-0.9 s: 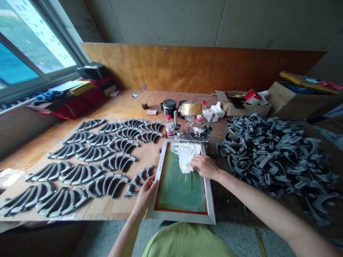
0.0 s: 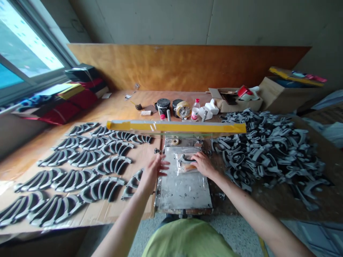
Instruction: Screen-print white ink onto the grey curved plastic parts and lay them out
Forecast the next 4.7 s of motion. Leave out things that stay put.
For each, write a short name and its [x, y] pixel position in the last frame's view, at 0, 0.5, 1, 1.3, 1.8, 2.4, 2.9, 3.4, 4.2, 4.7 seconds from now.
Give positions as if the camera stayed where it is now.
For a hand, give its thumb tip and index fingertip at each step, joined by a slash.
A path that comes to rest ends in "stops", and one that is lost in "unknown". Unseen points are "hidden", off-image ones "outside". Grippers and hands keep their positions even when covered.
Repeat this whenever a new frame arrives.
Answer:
screen printing frame with green mesh: [177, 129] [177, 129] [177, 129] [177, 129] [178, 174] [179, 178] [179, 178] [183, 164] [191, 130] [191, 130]
small wooden squeegee: hidden hidden hidden hidden [187, 134] [187, 156] [185, 160] [187, 136] hidden hidden
grey curved plastic part: [187, 161] [127, 206] [127, 201] [126, 201] [124, 203] [121, 205] [121, 205] [121, 205] hidden hidden
grey curved plastic part: hidden [228, 158] [196, 161] [185, 163] hidden hidden hidden hidden [189, 161] [189, 161]
left hand: [161, 156]/[166, 158] [130, 203]/[136, 203] [131, 195]/[136, 204] [134, 154]/[139, 151] [138, 165]/[146, 165] [154, 181]/[153, 176] [154, 180]/[155, 178] unknown
right hand: [190, 166]/[189, 163] [230, 160]/[225, 161] [201, 164]/[197, 162] [187, 165]/[186, 165] [200, 152]/[197, 150] [188, 156]/[186, 158] [189, 159]/[184, 162] [188, 141]/[184, 129] [227, 160]/[227, 158] [224, 161]/[223, 160]

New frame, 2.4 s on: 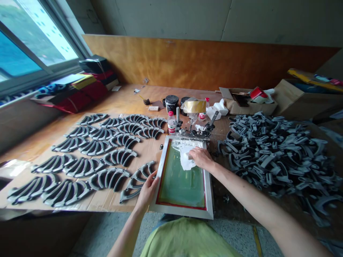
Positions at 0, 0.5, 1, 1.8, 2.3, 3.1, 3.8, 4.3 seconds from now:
screen printing frame with green mesh: [183, 176] [183, 177] [190, 162] [204, 130] stops
small wooden squeegee: [192, 156] [190, 159] [195, 136] hidden hidden hidden hidden hidden
bunch of grey curved plastic parts: [141, 175] [141, 175] [141, 175] [139, 179] [138, 179] [137, 180] [140, 149] [147, 145]
right hand: [194, 156]/[191, 157] [195, 159]/[190, 161] [195, 141]/[193, 127] [233, 164]/[233, 162] [230, 164]/[229, 162] [228, 166]/[227, 165] [231, 172]/[230, 172] [234, 178]/[233, 177]

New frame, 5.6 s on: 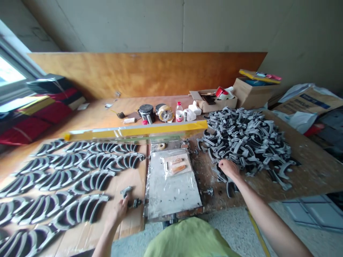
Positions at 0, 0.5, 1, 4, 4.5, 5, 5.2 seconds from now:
screen printing frame with green mesh: [144, 132] [144, 132] [154, 164] [146, 132] [146, 132] [157, 177] [163, 182]
small wooden squeegee: hidden hidden [166, 135] [166, 135] [166, 135] [166, 135] [163, 143]
grey curved plastic part: [221, 168] [173, 165] hidden [118, 201] stops
grey curved plastic part: hidden hidden hidden [213, 158] [173, 166] hidden hidden
left hand: [130, 195]/[132, 197] [119, 155]/[125, 158] [114, 166]/[127, 168] [125, 199]/[126, 207] [110, 145]/[116, 149] [119, 174]/[127, 173] [138, 188]/[137, 181]
right hand: [218, 165]/[218, 166] [173, 167]/[172, 167] [189, 150]/[185, 143] [216, 164]/[212, 164] [174, 167]/[171, 166] [188, 151]/[183, 155] [175, 144]/[171, 136]

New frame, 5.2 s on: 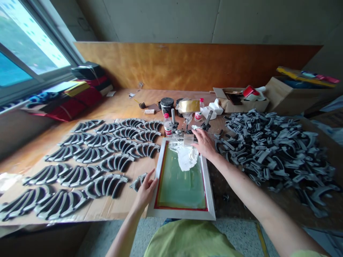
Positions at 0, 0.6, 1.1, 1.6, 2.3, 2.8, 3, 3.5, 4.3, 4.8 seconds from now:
screen printing frame with green mesh: [182, 178] [182, 177] [182, 178] [186, 135] [182, 128] [182, 128] [182, 128] [183, 172] [182, 177] [182, 179]
small wooden squeegee: [189, 140] [193, 158] [188, 143] [189, 129] [189, 129] [189, 129] [189, 129] [189, 129] [192, 160] [191, 147]
grey curved plastic part: hidden hidden hidden [193, 161] [131, 199] [131, 194] stops
grey curved plastic part: hidden hidden hidden hidden [233, 164] [198, 161] [190, 163] hidden hidden hidden
left hand: [157, 178]/[154, 171] [157, 179]/[157, 175] [156, 178]/[156, 173] [139, 133]/[149, 134] [133, 192]/[138, 200] unknown
right hand: [195, 142]/[193, 133] [196, 160]/[192, 165] [189, 150]/[182, 142] [202, 154]/[202, 149] [227, 175]/[222, 177] [198, 167]/[196, 165] [189, 165]/[188, 165] [208, 152]/[203, 146] [198, 162]/[194, 166] [191, 152]/[185, 146]

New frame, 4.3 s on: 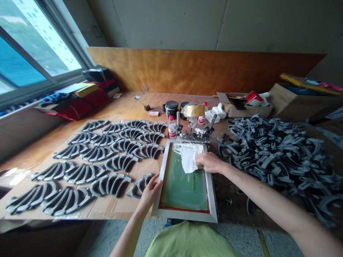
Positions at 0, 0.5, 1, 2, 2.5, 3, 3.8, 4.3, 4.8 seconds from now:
screen printing frame with green mesh: [185, 179] [186, 181] [192, 148] [192, 131] [192, 131] [187, 171] [185, 180] [185, 180] [188, 161]
small wooden squeegee: [198, 161] [197, 149] [195, 134] [195, 134] [195, 134] [195, 134] [198, 166] [199, 168] [195, 134]
grey curved plastic part: hidden hidden [197, 164] [130, 201] [137, 198] [137, 198] [137, 198] [137, 198] hidden
grey curved plastic part: hidden hidden hidden [228, 155] [195, 162] hidden hidden hidden hidden
left hand: [161, 180]/[160, 175] [161, 180]/[160, 175] [148, 138]/[156, 141] [133, 199]/[137, 209] [144, 145]/[148, 146] [147, 156]/[156, 159] [161, 179]/[160, 176] [161, 179]/[160, 177] [147, 149]/[156, 151]
right hand: [202, 164]/[197, 168] [195, 154]/[189, 148] unknown

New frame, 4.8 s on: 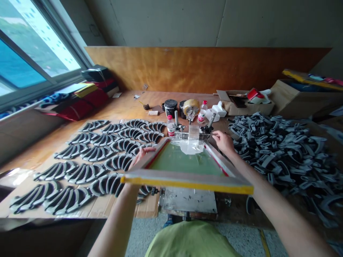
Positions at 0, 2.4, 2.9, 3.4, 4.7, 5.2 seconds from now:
screen printing frame with green mesh: [186, 161] [191, 127] stops
bunch of grey curved plastic parts: hidden [136, 191] [138, 190] [135, 191] [143, 168] [142, 167]
left hand: [143, 150]/[153, 151] [149, 184]/[139, 188] [150, 183]/[140, 190] [148, 187]/[140, 191] [153, 171]/[146, 171] [149, 172]/[143, 165]

